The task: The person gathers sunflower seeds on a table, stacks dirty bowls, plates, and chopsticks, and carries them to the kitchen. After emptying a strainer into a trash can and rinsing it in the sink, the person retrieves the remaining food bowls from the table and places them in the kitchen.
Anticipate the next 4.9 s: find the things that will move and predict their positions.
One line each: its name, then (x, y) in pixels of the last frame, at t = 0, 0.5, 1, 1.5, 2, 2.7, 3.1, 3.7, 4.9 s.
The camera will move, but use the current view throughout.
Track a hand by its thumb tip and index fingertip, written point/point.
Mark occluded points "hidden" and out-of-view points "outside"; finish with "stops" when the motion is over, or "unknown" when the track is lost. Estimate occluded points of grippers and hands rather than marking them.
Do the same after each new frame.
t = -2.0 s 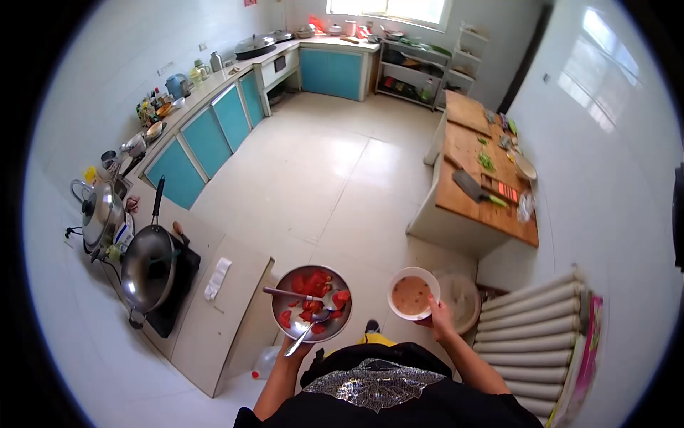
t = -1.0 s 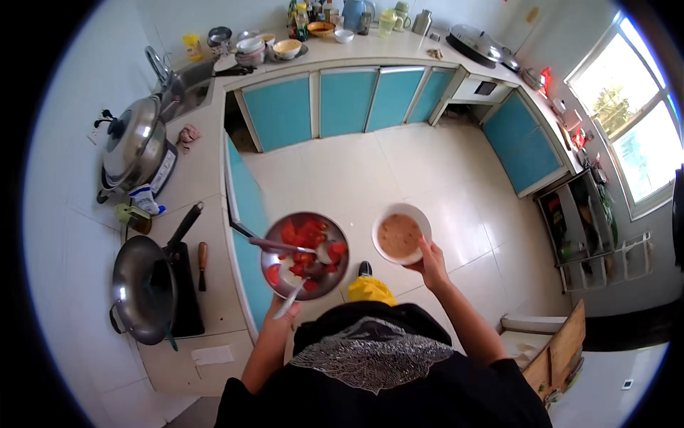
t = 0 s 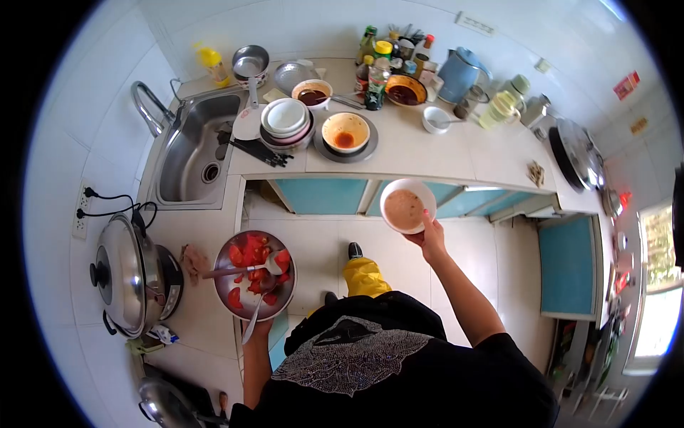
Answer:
steel bowl of tomato pieces: (254, 275) (251, 230) (226, 219) (212, 202) (421, 132) (469, 160) (469, 151) stops
white bowl of pinkish soup: (407, 205) (425, 157) (414, 129) stops
stack of dirty bowls with green scrap: hidden hidden hidden hidden (227, 189) (233, 177) (229, 166) (240, 162) (249, 163)
all-metal spoon: (259, 305) (260, 257) (231, 241) (213, 225) (412, 148) hidden hidden (481, 136) (482, 136)
brown-handled serving spoon: (246, 269) (237, 220) (210, 212) (195, 197) (416, 123) (450, 123) (465, 124) stops
left hand: (240, 287)/(255, 274) (241, 240)/(249, 231) (214, 225)/(222, 216) (195, 209)/(205, 198) (224, 198)/(231, 197) (232, 188)/(237, 188) (230, 173)/(234, 175) (242, 169)/(246, 171) (251, 170)/(253, 172)
right hand: (425, 210)/(417, 212) (434, 157)/(430, 163) (328, 174)/(326, 175) (229, 190)/(230, 181) (434, 150)/(433, 148) (481, 180)/(480, 180) (444, 140)/(452, 128) (504, 132)/(499, 136) (488, 132)/(488, 133)

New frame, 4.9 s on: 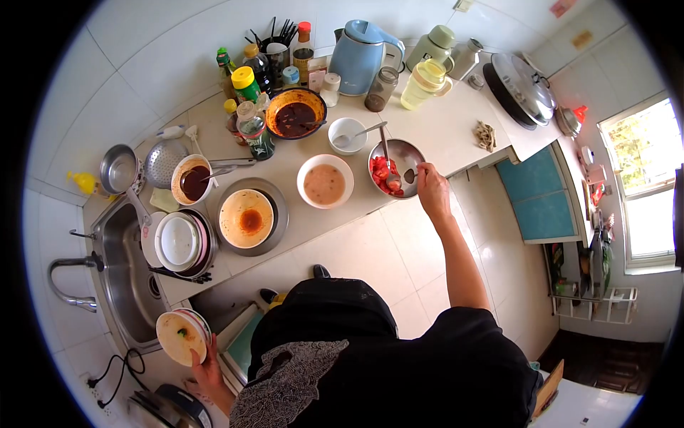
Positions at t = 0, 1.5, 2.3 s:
stack of dirty bowls with green scrap: (184, 336) (183, 365) (159, 335)
all-metal spoon: (414, 175) (164, 364) (167, 333)
left hand: (191, 348)/(192, 336) (187, 377)/(190, 368) (165, 340)/(166, 333)
right hand: (421, 168)/(421, 167) (165, 351)/(164, 350) (168, 353)/(156, 335)

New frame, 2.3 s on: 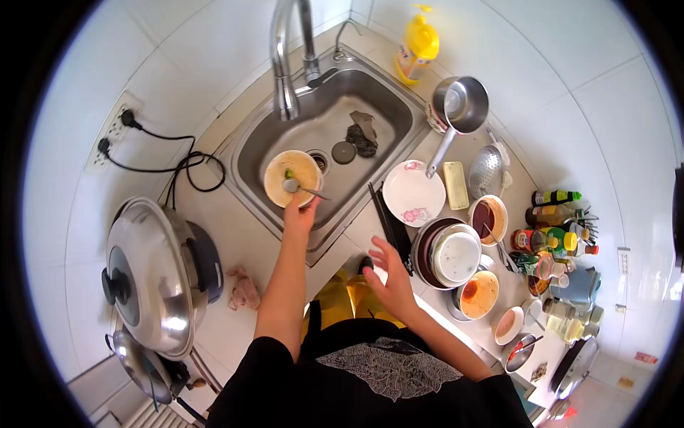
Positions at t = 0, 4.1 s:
right hand: (368, 269)/(378, 240) (106, 373)/(107, 373)

